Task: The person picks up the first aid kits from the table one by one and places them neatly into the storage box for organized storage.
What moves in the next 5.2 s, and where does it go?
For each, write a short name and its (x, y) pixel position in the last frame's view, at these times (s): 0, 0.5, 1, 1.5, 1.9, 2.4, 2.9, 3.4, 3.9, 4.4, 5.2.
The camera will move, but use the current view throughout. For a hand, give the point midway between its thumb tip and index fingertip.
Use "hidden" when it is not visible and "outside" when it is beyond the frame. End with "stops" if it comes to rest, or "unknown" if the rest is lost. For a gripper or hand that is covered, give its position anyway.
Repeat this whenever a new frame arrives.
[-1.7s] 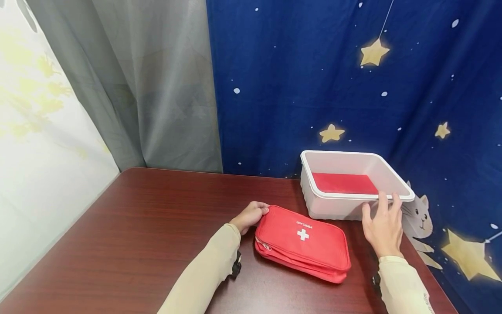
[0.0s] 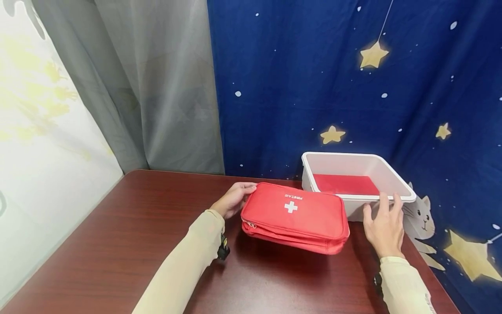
red first aid pouch with white cross: (294, 215) (302, 203) (310, 193) (320, 188) (326, 185) (329, 180) (333, 177) (334, 174) (333, 174) (335, 175) (342, 176)
left hand: (255, 188) (258, 180) (262, 174) (271, 170) (277, 167) (281, 164) (287, 162) (290, 160) (291, 160) (293, 161) (310, 166)

